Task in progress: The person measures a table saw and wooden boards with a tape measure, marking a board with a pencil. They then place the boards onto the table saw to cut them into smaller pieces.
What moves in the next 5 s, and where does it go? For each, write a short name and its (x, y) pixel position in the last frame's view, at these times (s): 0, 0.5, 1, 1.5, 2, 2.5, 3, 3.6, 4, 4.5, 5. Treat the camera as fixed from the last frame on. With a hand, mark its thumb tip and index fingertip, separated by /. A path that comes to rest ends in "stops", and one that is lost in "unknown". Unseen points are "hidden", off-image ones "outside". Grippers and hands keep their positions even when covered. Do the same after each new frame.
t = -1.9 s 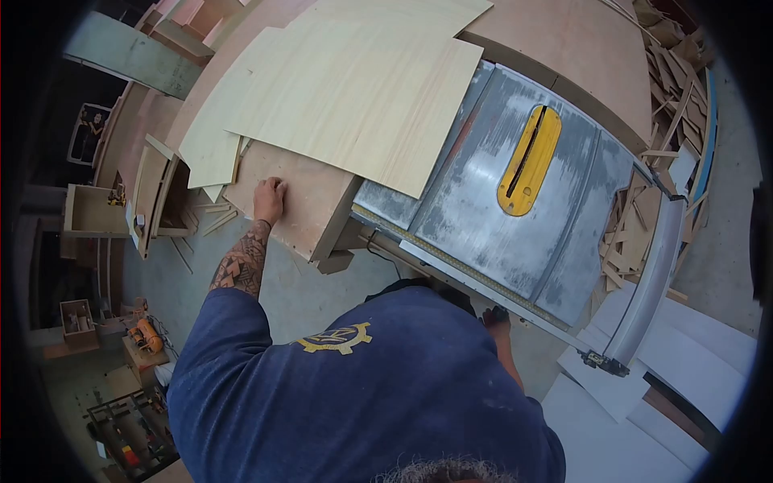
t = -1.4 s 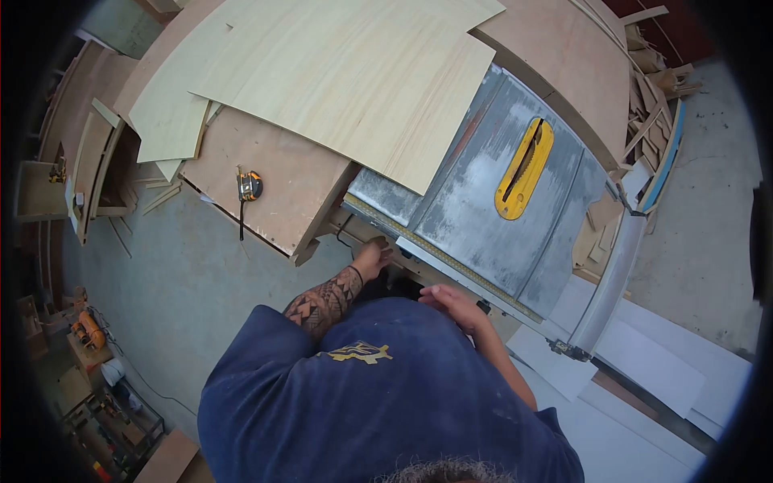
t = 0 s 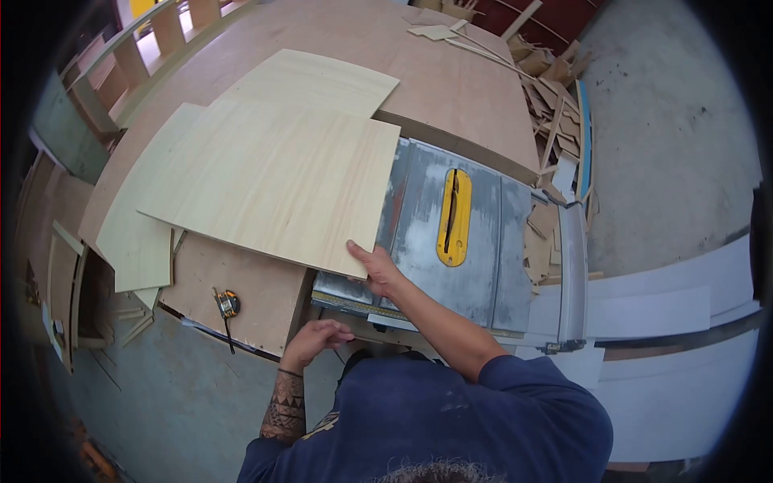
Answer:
large plywood panel: (284, 181) (310, 191) (402, 248) (394, 282) (378, 330) (446, 373) (453, 368) (459, 360) (472, 352) (479, 348) (482, 347)
left hand: (335, 322)/(344, 325) (207, 268)/(225, 243) (350, 382)/(345, 326) outside/(440, 428) outside/(397, 479) (444, 475)/(448, 444) (390, 446)/(389, 431) (344, 423)/(336, 403) (357, 409)/(349, 390) (370, 402)/(362, 381) (372, 402)/(364, 382)
right hand: (350, 241)/(348, 242) (394, 295)/(388, 283) (554, 356)/(527, 369) (495, 312)/(486, 307) (471, 326)/(468, 325) (496, 482)/(488, 456) (510, 439)/(502, 427) (503, 423)/(496, 418) (514, 413)/(507, 410) (516, 413)/(508, 409) (484, 431)/(503, 407)

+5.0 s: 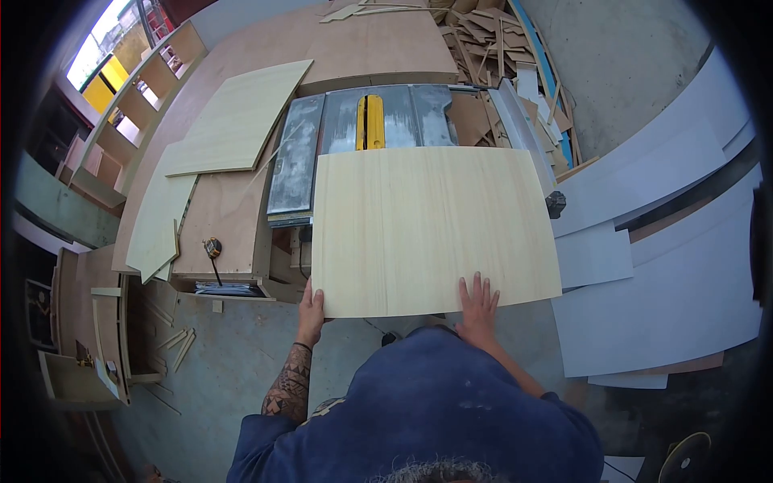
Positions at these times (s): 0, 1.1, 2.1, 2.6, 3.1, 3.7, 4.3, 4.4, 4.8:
large plywood panel: (435, 227) (441, 219) (431, 211) (431, 203) (430, 195) (431, 187) (421, 175) (420, 173) (428, 163)
left hand: (320, 292)/(314, 277) (318, 283)/(313, 270) (319, 272)/(315, 259) (318, 265)/(313, 254) (319, 254)/(315, 243) (318, 242)/(303, 238) (320, 232)/(297, 237) (321, 229)/(297, 235) (322, 212)/(294, 225)
right hand: (464, 318)/(468, 279) (461, 291)/(455, 267) (466, 283)/(456, 254) (463, 277)/(452, 247) (464, 267)/(452, 235) (464, 252)/(451, 224) (461, 246)/(447, 214) (461, 246)/(448, 212) (459, 226)/(446, 196)

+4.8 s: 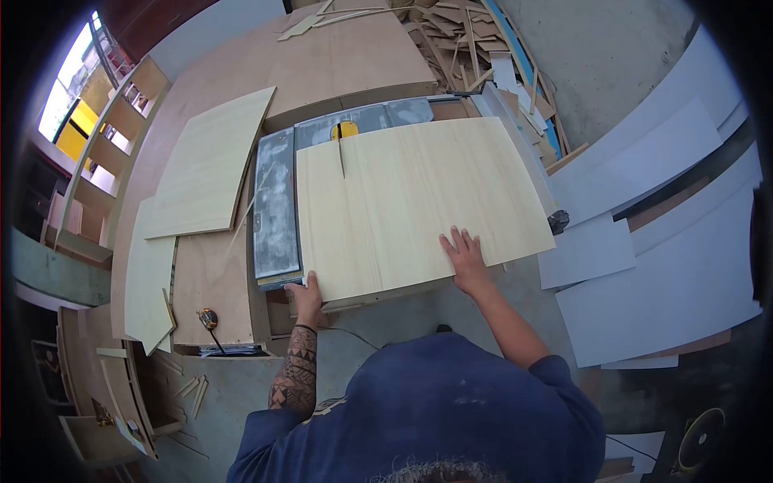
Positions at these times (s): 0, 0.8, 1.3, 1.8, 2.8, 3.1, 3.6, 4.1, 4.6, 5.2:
large plywood panel: (419, 202) (408, 198) (390, 196) (412, 183) (403, 153) (406, 149) (403, 138) (402, 131) (394, 120) (411, 109)
left hand: (313, 271)/(286, 285) (322, 304)/(316, 275) (320, 291)/(313, 264) (319, 277)/(314, 249) (315, 242)/(310, 217) (315, 232)/(310, 208) (313, 217)/(307, 194) (311, 206)/(307, 183) (311, 191)/(306, 170) (308, 183)/(303, 165)
right hand: (461, 266)/(444, 237) (430, 255)/(443, 227) (432, 242)/(438, 216) (427, 228)/(436, 201) (417, 194)/(424, 169) (414, 187)/(422, 162) (409, 172)/(418, 149) (405, 161)/(413, 139) (402, 150)/(411, 129) (425, 144)/(444, 126)

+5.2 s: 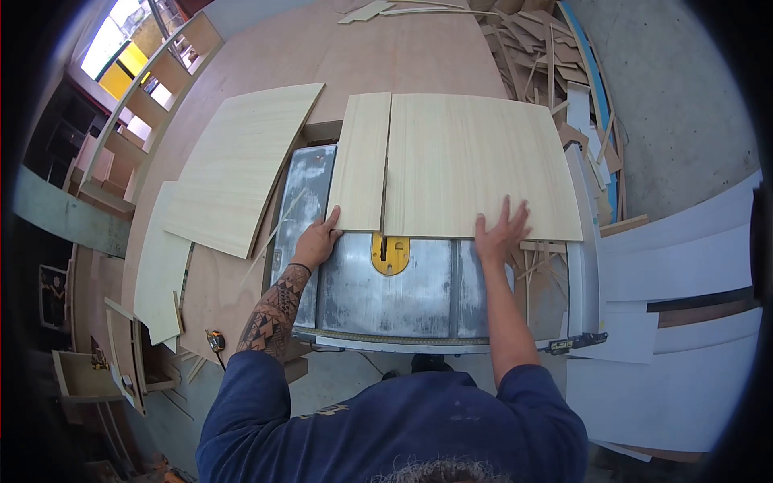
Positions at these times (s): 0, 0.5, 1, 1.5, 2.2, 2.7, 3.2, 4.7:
large plywood panel: (479, 163) (475, 164) (476, 129) (300, 148) (210, 196) stops
narrow plywood strip: (360, 161) (333, 210) (319, 232) (304, 274) (300, 262) (300, 262) (300, 262) (299, 289)
left hand: (339, 232)/(337, 207) (313, 295)/(310, 269) (309, 317)/(302, 293) (310, 364)/(300, 343) (288, 412)/(288, 403) (292, 389)/(297, 375) (290, 395)/(295, 383) (292, 399)/(296, 380)
right hand: (486, 218)/(515, 203) (540, 209)/(530, 206) (558, 176)/(549, 163) (301, 182)/(308, 172) (188, 276)/(197, 280) (339, 360)/(343, 359) (343, 339)/(345, 334) (498, 324)/(487, 312)

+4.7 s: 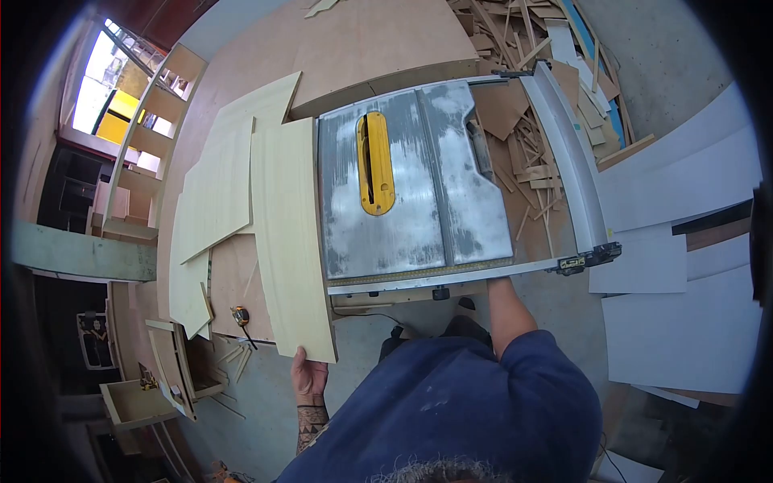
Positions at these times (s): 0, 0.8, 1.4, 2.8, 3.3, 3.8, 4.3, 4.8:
narrow plywood strip: (290, 235) (483, 237) (474, 219) (457, 214) (447, 210) (449, 209) (452, 208) (463, 200)
left hand: (298, 346)/(304, 329) (383, 248)/(396, 247) (413, 252)/(390, 221) (438, 251)/(430, 217) (432, 246)/(425, 211) (428, 246)/(421, 211) (426, 245)/(420, 212) (429, 239)/(422, 206)
right hand: (506, 255)/(494, 245) (426, 293)/(425, 297) (430, 290)/(427, 292) (430, 292)/(435, 298) (433, 293)/(434, 296) (434, 294)/(441, 298) (430, 293)/(440, 302) (429, 294)/(439, 296)

